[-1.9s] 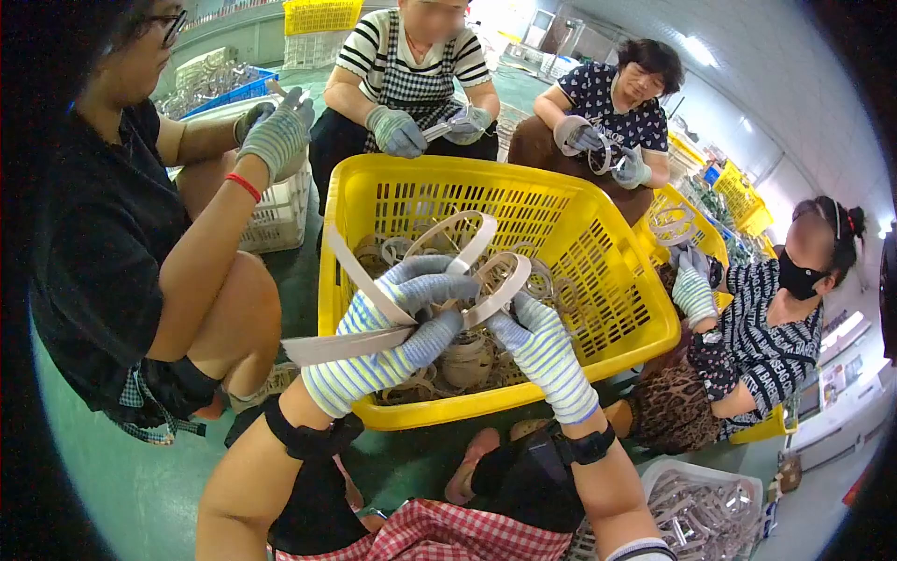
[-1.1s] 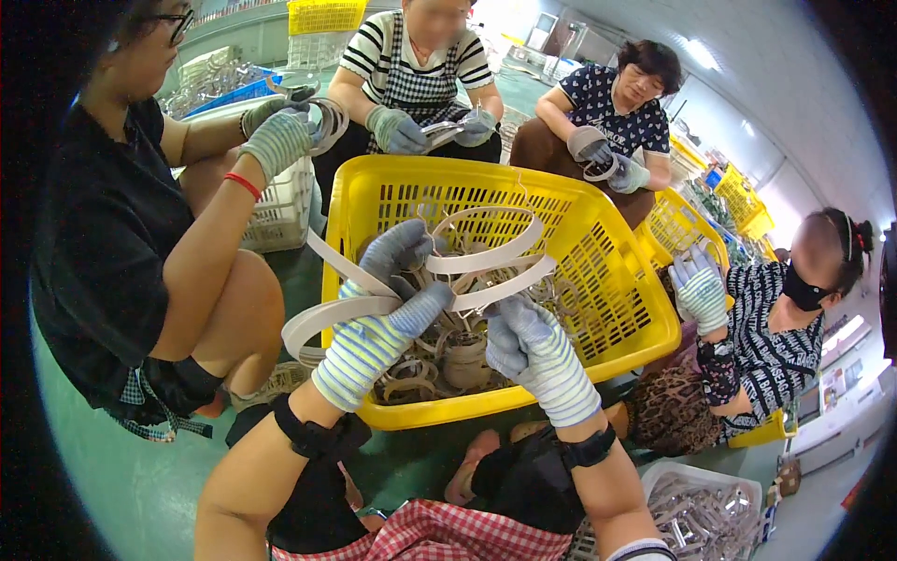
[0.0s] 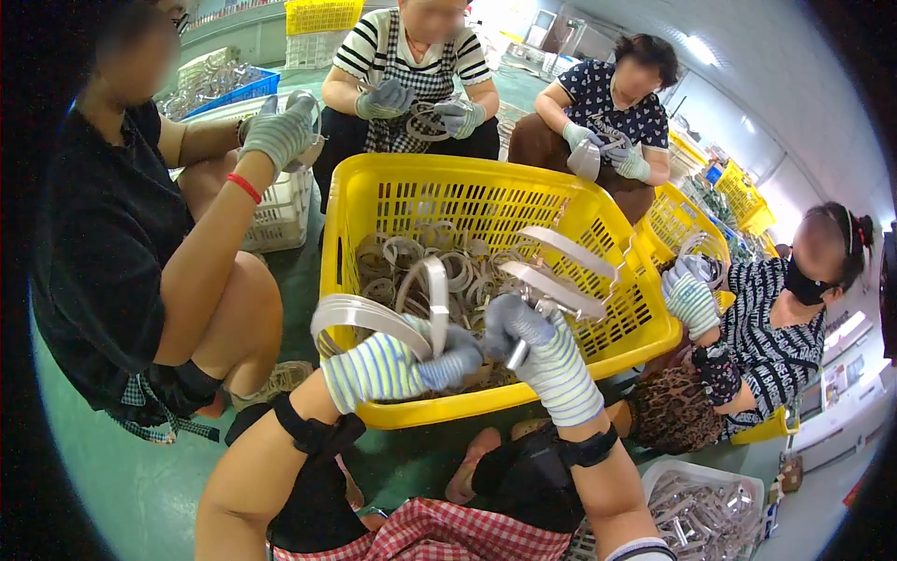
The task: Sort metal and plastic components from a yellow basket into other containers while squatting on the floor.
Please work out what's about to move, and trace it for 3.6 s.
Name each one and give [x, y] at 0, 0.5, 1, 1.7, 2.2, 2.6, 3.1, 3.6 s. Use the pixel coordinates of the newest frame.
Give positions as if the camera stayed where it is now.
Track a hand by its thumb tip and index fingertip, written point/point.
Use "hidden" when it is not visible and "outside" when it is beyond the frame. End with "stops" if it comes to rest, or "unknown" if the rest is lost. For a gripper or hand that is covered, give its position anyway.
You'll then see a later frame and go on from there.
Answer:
three-pronged metal rack with rings: [563, 276] [577, 278] [517, 284] [467, 278] [479, 276] [486, 288] [492, 279] [491, 279]
bunch of beige rings: [367, 320] [339, 339] [299, 271] [296, 279] [302, 285] [305, 296] [312, 309] [295, 312]
beige ring: [423, 302] [487, 290] [419, 236] [423, 233] [438, 231] [438, 242] [450, 240] [459, 246]
left hand: [465, 368]/[469, 362] [435, 308]/[453, 292] [387, 232]/[406, 235] [399, 246]/[411, 238] [408, 263]/[418, 246] [412, 278]/[419, 246] [425, 296]/[434, 244] [395, 271]/[404, 219]
right hand: [513, 307]/[506, 315] [546, 279]/[536, 288] [508, 326]/[509, 306] [494, 316]/[491, 292] [506, 307]/[505, 289] [514, 319]/[510, 299] [519, 311]/[514, 295] [533, 305]/[516, 305]

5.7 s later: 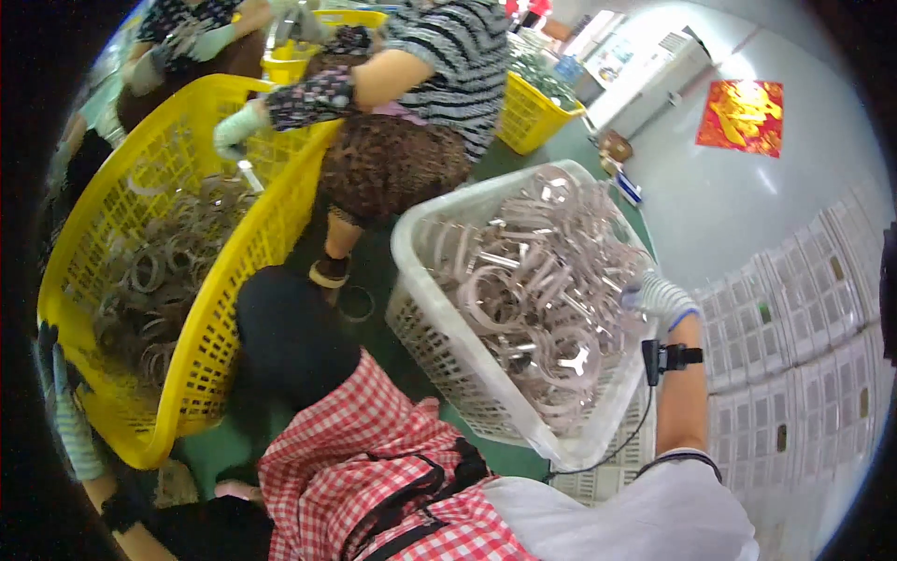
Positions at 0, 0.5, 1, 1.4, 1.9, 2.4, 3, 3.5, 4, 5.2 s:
bunch of beige rings: hidden hidden [107, 460] [194, 532] [175, 509] [146, 495] [84, 418] hidden hidden hidden
three-pronged metal rack: hidden hidden hidden hidden hidden hidden [111, 253] [78, 304] [85, 287] [107, 265]
right hand: [624, 304]/[623, 297] [81, 232]/[109, 231] [183, 217]/[189, 214] [232, 232]/[233, 232] [233, 252]/[238, 244] [222, 246]/[227, 242] [81, 225]/[80, 237] [99, 306]/[100, 302] [102, 283]/[105, 290] [106, 286]/[105, 278]

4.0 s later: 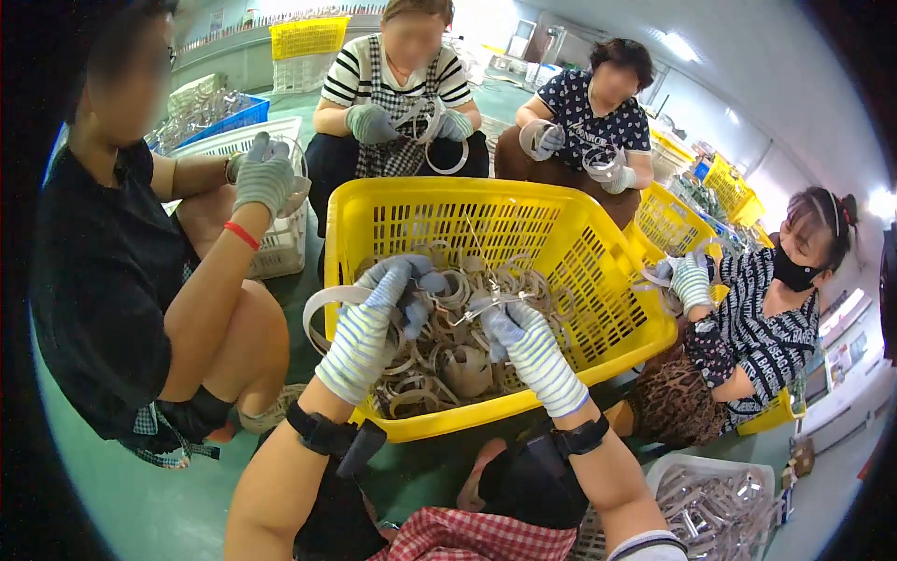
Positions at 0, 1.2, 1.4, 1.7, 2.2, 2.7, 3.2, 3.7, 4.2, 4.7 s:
bunch of beige rings: [336, 309] [333, 311] [324, 310] [341, 314] [418, 354] [359, 321] [310, 294] [304, 305] [321, 336] [338, 338]
three-pronged metal rack: [484, 302] [506, 307] [502, 311] [504, 334] [493, 340] [538, 307] [522, 312] [481, 332] [483, 315] [489, 305]
beige ring: hidden hidden hidden hidden [440, 353] [465, 315] [425, 267] [426, 269] [446, 271] [465, 260]
left hand: [403, 264]/[428, 265] [403, 269]/[425, 285] [381, 256]/[407, 266] [397, 272]/[417, 289] [485, 423]/[476, 436] [451, 308]/[461, 298] [402, 262]/[419, 267] [400, 269]/[415, 273] [425, 323]/[420, 306] [444, 339]/[446, 288]
right hand: [490, 311]/[479, 312] [493, 318]/[491, 309] [491, 325]/[485, 321] [494, 348]/[478, 337] [464, 336]/[439, 343] [513, 301]/[497, 301] [501, 335]/[501, 329] [492, 347]/[489, 337] [516, 320]/[510, 329] [512, 306]/[509, 316]

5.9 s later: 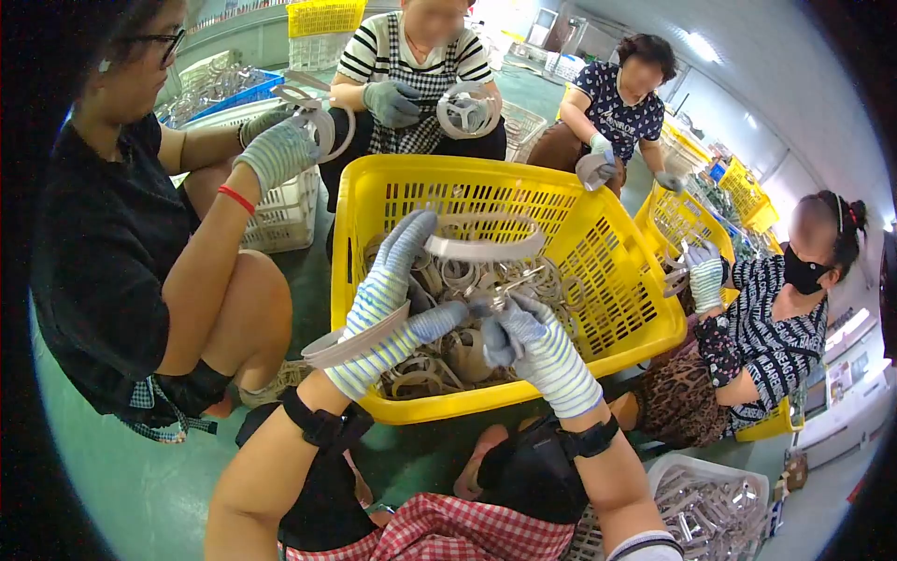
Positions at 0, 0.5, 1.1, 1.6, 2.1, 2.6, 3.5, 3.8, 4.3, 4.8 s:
bunch of beige rings: [356, 341] [349, 339] [346, 347] [359, 358] [350, 329] [349, 336] [351, 355] [358, 348] [355, 330] [434, 328]
three-pronged metal rack: [491, 285] [490, 288] [487, 281] [485, 285] [494, 274] [495, 278] [498, 269] [505, 271] [547, 296] [505, 321]
beige ring: [484, 238] [480, 234] [481, 248] [485, 255] [483, 240] [484, 246] [494, 252] [497, 258] [553, 281] [506, 323]
left hand: [456, 313]/[430, 226] [450, 330]/[429, 230] [445, 306]/[429, 242] [454, 313]/[456, 267] [459, 308]/[430, 225] [446, 307]/[435, 242] [458, 313]/[450, 241] [461, 298]/[460, 254] [455, 326]/[454, 336] [489, 400]/[476, 407]
right hand: [504, 302]/[486, 313] [521, 297]/[483, 330] [495, 298]/[477, 314] [479, 311]/[470, 313] [524, 284]/[479, 299] [535, 284]/[489, 309] [508, 285]/[481, 299] [502, 289]/[489, 299] [513, 293]/[496, 295] [466, 344]/[457, 324]

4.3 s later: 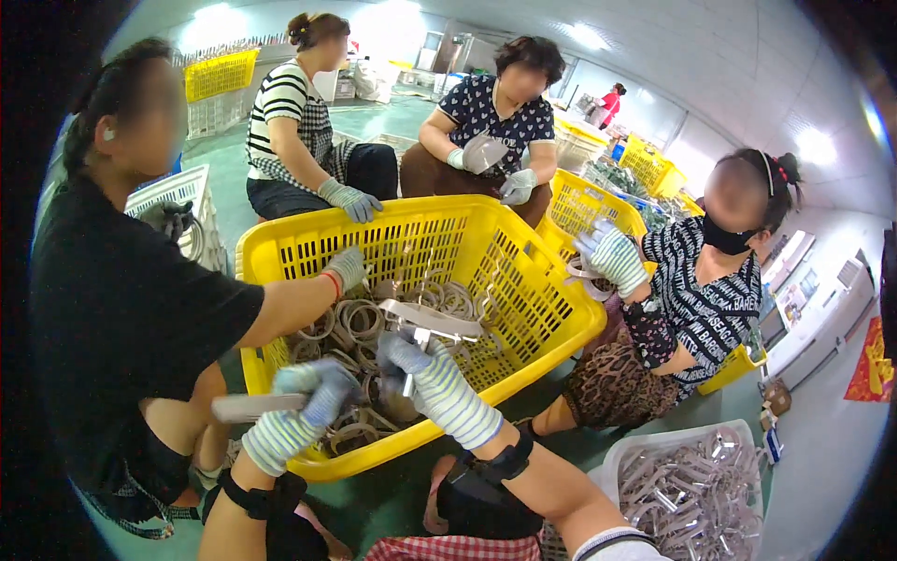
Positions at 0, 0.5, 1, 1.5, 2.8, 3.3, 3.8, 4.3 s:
bunch of beige rings: [261, 407] [335, 388] [335, 371] [274, 433] [253, 435] [292, 441] [247, 434] [245, 422]
three-pronged metal rack: [428, 334] [400, 366] [442, 332] [461, 323] [452, 301] [475, 313] [479, 322] [461, 319]
beige ring: [430, 318] [401, 367] [442, 339] [472, 322] [457, 295] [471, 314] [476, 318] [455, 318]
beige ring: hidden hidden [361, 364] [372, 345] [329, 313] [382, 344] [380, 354] [368, 364]
left hand: [346, 384]/[350, 393] [403, 443]/[396, 452] [372, 419]/[372, 407] [344, 397]/[360, 373] [330, 379]/[336, 354] [354, 413]/[374, 386] [323, 360]/[303, 316] [329, 369]/[333, 337]
right hand: [391, 340]/[381, 344] [368, 396]/[358, 378] [373, 364]/[354, 361] [430, 320]/[408, 322] [437, 311]/[422, 298] [445, 327]/[428, 328] [423, 341]/[417, 344] [413, 345]/[404, 340]

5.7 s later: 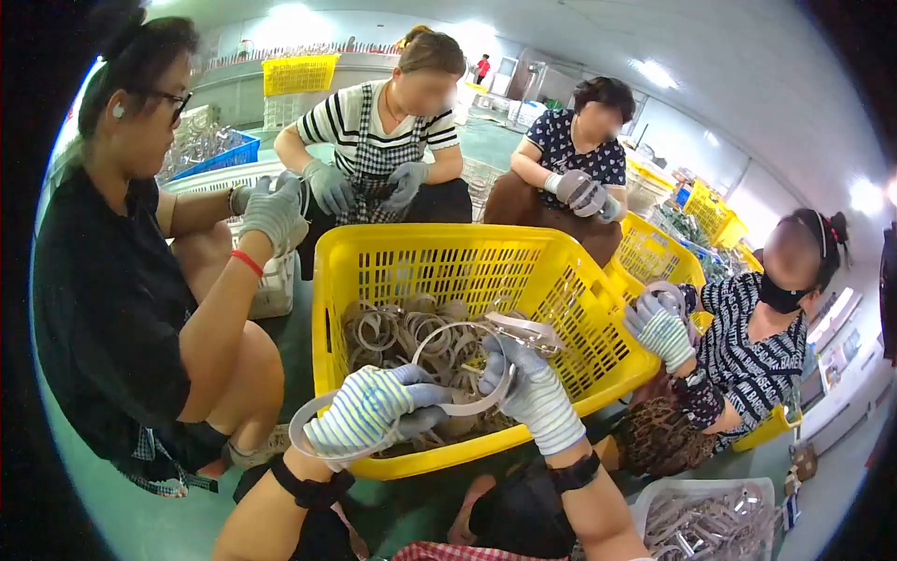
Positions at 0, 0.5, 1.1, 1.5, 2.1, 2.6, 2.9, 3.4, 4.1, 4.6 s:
bunch of beige rings: [341, 428] [282, 358] [271, 390] [287, 419] [312, 463] [305, 437] [320, 451] [314, 431] [344, 419] [399, 428]
three-pronged metal rack: [519, 341] [480, 355] [437, 391] [450, 380] [460, 374] [463, 380] [461, 380] [460, 367] [523, 362] [485, 399]
beige ring: [524, 332] [479, 355] [448, 391] [461, 383] [474, 374] [474, 389] [468, 381] [466, 371] [522, 362] [477, 408]
beige ring: [461, 369] [379, 305] [377, 348] [402, 358] [426, 358] [449, 340] [447, 353] [447, 335] [538, 330] [493, 376]
left hand: [420, 413]/[446, 398] [346, 309]/[358, 308] [348, 340]/[361, 341] [389, 399]/[387, 383] [412, 428]/[419, 384] [386, 386]/[388, 347] [400, 393]/[402, 372] [394, 379]/[389, 342] [442, 435]/[446, 425] [463, 488]/[473, 465]
right hand: [512, 340]/[499, 331] [469, 373]/[469, 344] [461, 405]/[460, 389] [470, 404]/[463, 379] [478, 397]/[475, 369] [475, 408]/[458, 400] [476, 399]/[459, 404] [485, 383]/[469, 386] [485, 388]/[470, 382] [439, 431]/[427, 399]

